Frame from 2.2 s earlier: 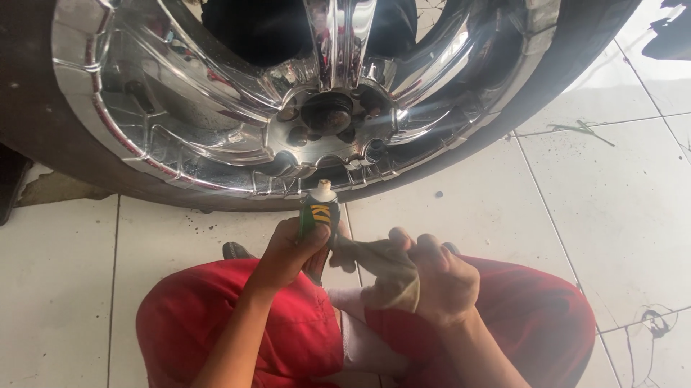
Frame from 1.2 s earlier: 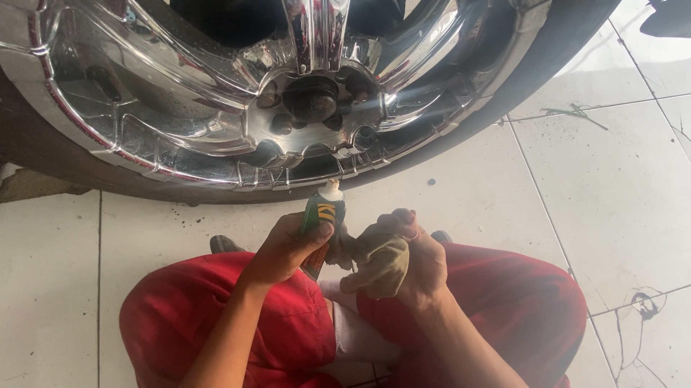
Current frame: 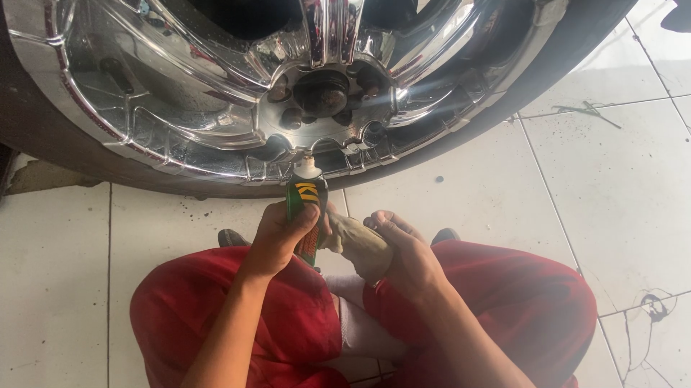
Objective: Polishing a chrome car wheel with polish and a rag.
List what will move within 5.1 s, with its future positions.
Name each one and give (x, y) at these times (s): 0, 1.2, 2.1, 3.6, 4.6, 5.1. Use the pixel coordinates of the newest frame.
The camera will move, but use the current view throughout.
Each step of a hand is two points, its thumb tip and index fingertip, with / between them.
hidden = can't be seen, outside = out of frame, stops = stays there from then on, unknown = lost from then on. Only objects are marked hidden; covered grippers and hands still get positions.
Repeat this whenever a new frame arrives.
green and yellow polish tube: (307, 209) (330, 213) (354, 222) (362, 238) (257, 213) (241, 217)
dirty beige rag: (361, 245) (376, 231) (410, 241) (399, 232) (317, 197) (312, 176)
left hand: (311, 210)/(330, 213) (334, 211)/(349, 224) (360, 226)/(369, 239) (358, 237)/(359, 246) (238, 200)/(256, 185) (219, 206)/(241, 192)
right hand: (384, 217)/(373, 221) (396, 237)/(399, 198) (428, 206)/(447, 170) (379, 251)/(432, 189) (320, 194)/(328, 183) (309, 173)/(317, 165)

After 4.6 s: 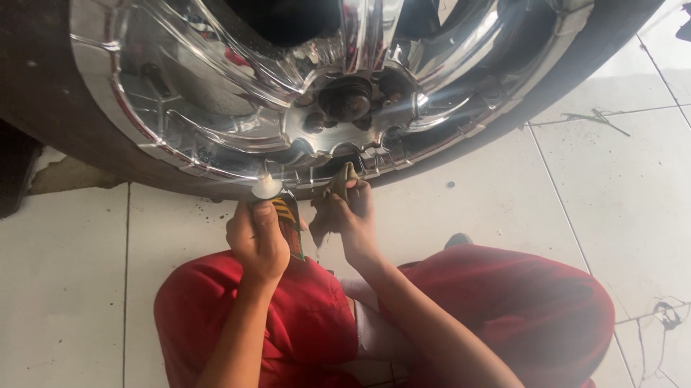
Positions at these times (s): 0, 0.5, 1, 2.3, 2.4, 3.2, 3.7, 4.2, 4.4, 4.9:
green and yellow polish tube: (281, 214) (266, 217) (258, 215) (251, 204) (254, 203) (255, 198) (260, 202) (260, 203) (261, 201) (267, 201)
dirty beige rag: (331, 202) (326, 181) (337, 173) (340, 177) (320, 182) (312, 181) (328, 177) (340, 171) (337, 172) (322, 170)
left hand: (264, 201)/(279, 187) (246, 206)/(265, 193) (236, 203)/(258, 193) (225, 190)/(250, 188) (229, 187)/(253, 187) (231, 183)/(260, 183) (236, 186)/(262, 179) (236, 187)/(261, 186) (236, 185)/(262, 189) (242, 185)/(268, 181)
right hand: (335, 199)/(342, 188) (323, 178)/(331, 170) (311, 198)/(322, 179) (316, 195)/(330, 168) (312, 196)/(310, 166) (308, 213)/(305, 208) (310, 197)/(307, 180) (324, 190)/(323, 173) (325, 196)/(316, 170) (319, 191)/(313, 167)

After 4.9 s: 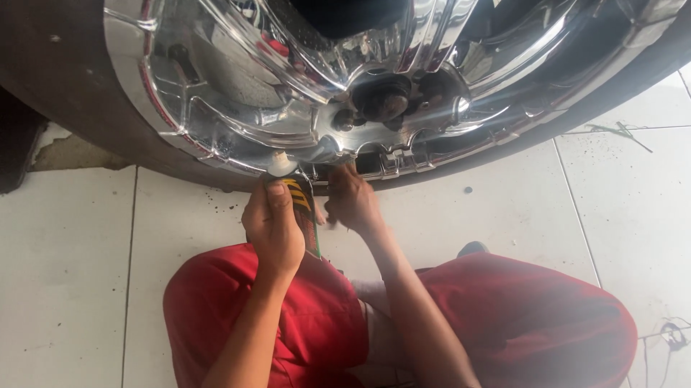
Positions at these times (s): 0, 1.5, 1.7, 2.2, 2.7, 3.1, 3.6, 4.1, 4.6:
green and yellow polish tube: (299, 202) (305, 202) (302, 206) (312, 201) stops
dirty beige rag: (343, 167) (337, 176) (354, 170) (342, 172) (342, 178) (348, 174) (344, 173) (369, 167) (363, 170)
left hand: (276, 184)/(299, 179) (284, 185)/(304, 191) (281, 190)/(302, 184) (291, 183)/(310, 189) (295, 185)/(312, 186) (293, 186)/(312, 188) stops
right hand: (338, 189)/(335, 164) (321, 193)/(320, 180) (333, 188)/(340, 174) (320, 193)/(319, 178) (320, 198)/(323, 168) (334, 194)/(329, 175) (320, 195)/(326, 184) (347, 190)/(357, 176) (342, 193)/(352, 177)

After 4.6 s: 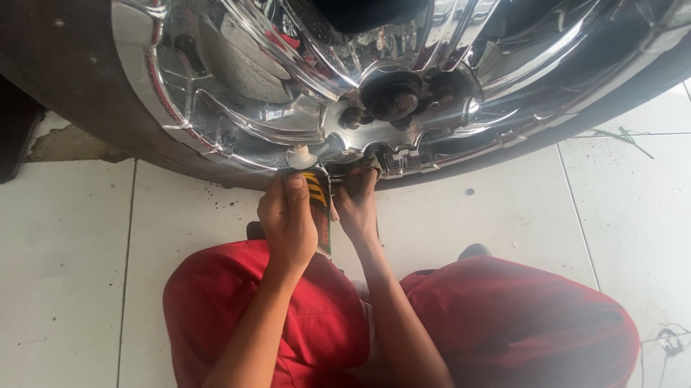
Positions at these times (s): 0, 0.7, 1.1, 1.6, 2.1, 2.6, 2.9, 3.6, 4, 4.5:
green and yellow polish tube: (316, 197) (320, 196) (321, 195) (324, 197) (324, 197) (325, 196) (326, 196) (325, 197) (340, 197) (342, 198)
dirty beige rag: (367, 165) (367, 164) (363, 165) (372, 163) (367, 163) (382, 159) (356, 170) (375, 166) (360, 176) (378, 159)
left hand: (296, 177)/(315, 181) (302, 180)/(321, 181) (302, 178)/(320, 181) (306, 179)/(321, 169) (305, 180)/(322, 181) (308, 177)/(323, 181) (310, 176)/(324, 180) (308, 178)/(320, 180) (328, 181)/(336, 179) (333, 181)/(340, 172)
right hand: (345, 189)/(355, 172) (343, 189)/(355, 173) (345, 190)/(355, 171) (347, 189)/(355, 171) (338, 187)/(350, 169) (356, 183)/(371, 170) (320, 192)/(329, 158) (351, 188)/(354, 176) (327, 198)/(347, 162) (363, 182)/(354, 168)

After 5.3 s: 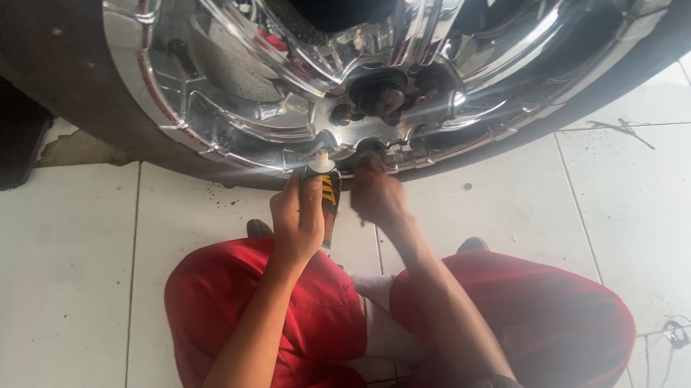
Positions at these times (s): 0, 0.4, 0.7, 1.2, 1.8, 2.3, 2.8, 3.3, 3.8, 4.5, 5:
green and yellow polish tube: (327, 195) (321, 195) (320, 195) (322, 194) (319, 195) (324, 192) (326, 193) (291, 185) (266, 181) (270, 186) (272, 186)
dirty beige rag: (369, 163) (354, 171) (372, 165) (372, 163) (355, 165) (345, 169) (348, 169) (338, 185) (340, 186) (358, 173) (351, 173)
left hand: (315, 179)/(323, 177) (308, 180)/(319, 183) (306, 179)/(313, 180) (310, 178)/(319, 179) (307, 178)/(317, 175) (312, 174)/(322, 172) (313, 176)/(323, 169) (271, 169)/(288, 156) (243, 165)/(258, 155) (246, 170)/(264, 158) (249, 169)/(269, 165)
right hand: (358, 190)/(351, 182) (328, 206)/(325, 170) (347, 189)/(357, 171) (335, 190)/(343, 169) (322, 191)/(339, 159) (312, 199)/(330, 154) (323, 190)/(328, 154) (333, 189)/(332, 179) (332, 193)/(332, 177) (348, 185)/(359, 169) (332, 194)/(342, 169)

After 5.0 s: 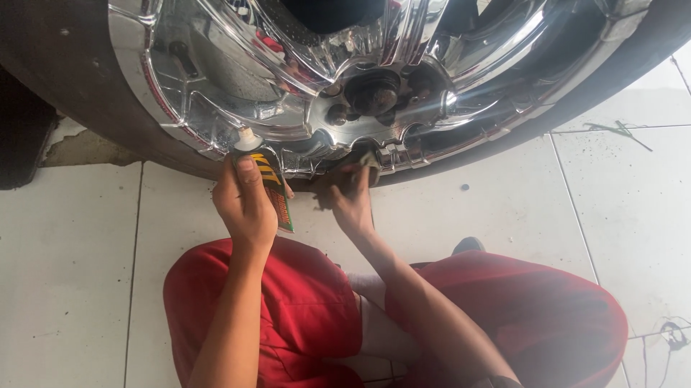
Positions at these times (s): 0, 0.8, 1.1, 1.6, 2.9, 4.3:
green and yellow polish tube: (268, 179) (277, 178) (272, 179) (274, 178) (283, 179) (258, 174)
dirty beige rag: (350, 171) (357, 169) (338, 179) (354, 170) (354, 170) (344, 173)
left hand: (246, 161)/(266, 158) (257, 161)/(274, 164) (252, 160)/(270, 158) (254, 159)/(272, 162) (264, 161)/(282, 162) (231, 154)/(256, 150)
right hand: (330, 191)/(341, 167) (337, 183)/(346, 163) (326, 197)/(332, 162) (332, 185)/(337, 173) (337, 181)/(342, 167) (329, 193)/(331, 188)

